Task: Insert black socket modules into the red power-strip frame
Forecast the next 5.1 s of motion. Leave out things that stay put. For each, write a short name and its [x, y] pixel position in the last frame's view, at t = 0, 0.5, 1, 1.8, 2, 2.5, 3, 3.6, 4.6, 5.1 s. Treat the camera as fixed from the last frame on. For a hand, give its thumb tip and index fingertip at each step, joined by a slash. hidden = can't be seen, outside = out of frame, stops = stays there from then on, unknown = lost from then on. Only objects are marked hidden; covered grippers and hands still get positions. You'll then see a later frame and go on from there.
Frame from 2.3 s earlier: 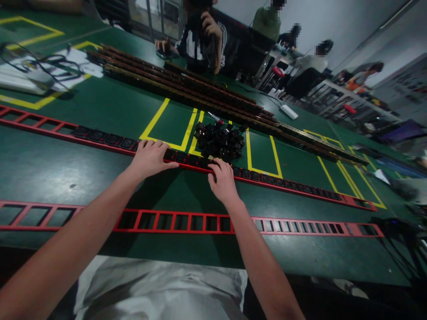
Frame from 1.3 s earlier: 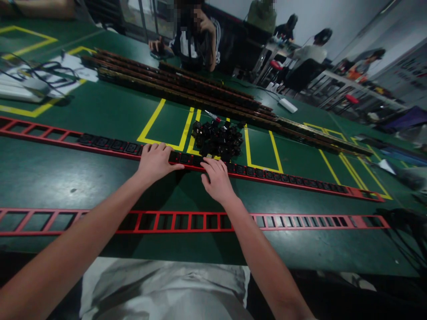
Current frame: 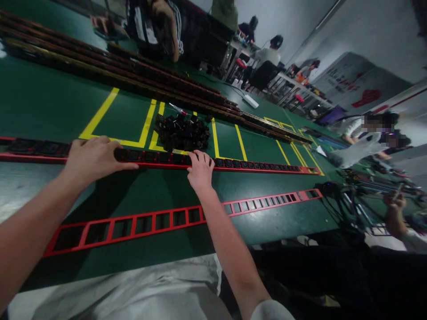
left hand: [135, 163]/[119, 151] [142, 167]/[133, 154] [142, 167]/[134, 155] [142, 166]/[134, 154] [143, 166]/[134, 154] [142, 165]/[134, 153] [145, 159]/[145, 153] [141, 160]/[145, 152] [128, 155]/[136, 152] [131, 159]/[141, 161]
right hand: [192, 168]/[186, 154] [183, 166]/[180, 156] [176, 166]/[169, 159] [170, 172]/[161, 162] [167, 175]/[158, 164] unknown

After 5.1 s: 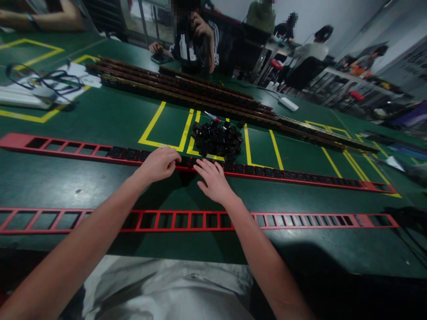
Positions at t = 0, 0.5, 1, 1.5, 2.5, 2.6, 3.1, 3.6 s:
left hand: [173, 162]/[180, 164] [171, 160]/[179, 163] [178, 162]/[189, 163] [164, 155]/[172, 156] [159, 155]/[170, 154] [153, 151]/[164, 150] [144, 151]/[150, 148] [134, 136]/[141, 140]

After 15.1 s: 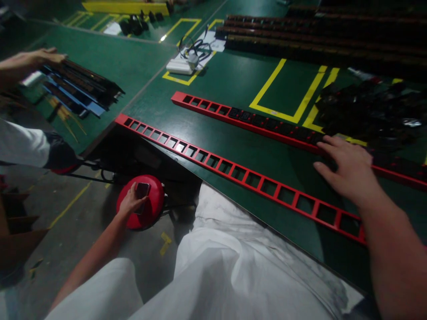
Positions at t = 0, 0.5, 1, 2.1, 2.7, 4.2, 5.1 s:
right hand: [314, 159]/[314, 143] [318, 163]/[313, 146] [320, 166]/[312, 146] [319, 167]/[314, 146] [328, 172]/[322, 152] [358, 251]/[359, 228] [403, 212]/[400, 200]

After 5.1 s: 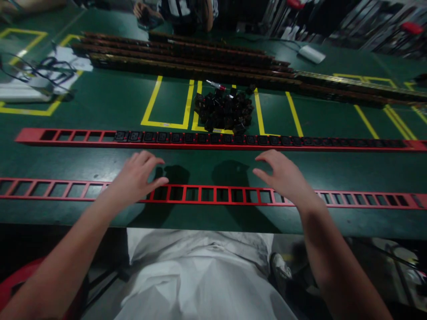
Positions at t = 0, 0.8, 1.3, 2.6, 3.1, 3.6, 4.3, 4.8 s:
red power-strip frame with black sockets: [215, 141] [216, 141] [216, 133] [222, 102] [218, 109] [206, 107] [216, 106] [222, 101]
left hand: [167, 175]/[164, 163] [174, 147]/[167, 133] [172, 137]/[160, 122] [174, 79]/[150, 82] unknown
right hand: [255, 167]/[253, 160] [254, 150]/[253, 138] [256, 145]/[255, 132] [266, 117]/[266, 97] [250, 125]/[251, 102] [245, 123]/[240, 103] [262, 91]/[259, 84] [272, 78]/[268, 76]

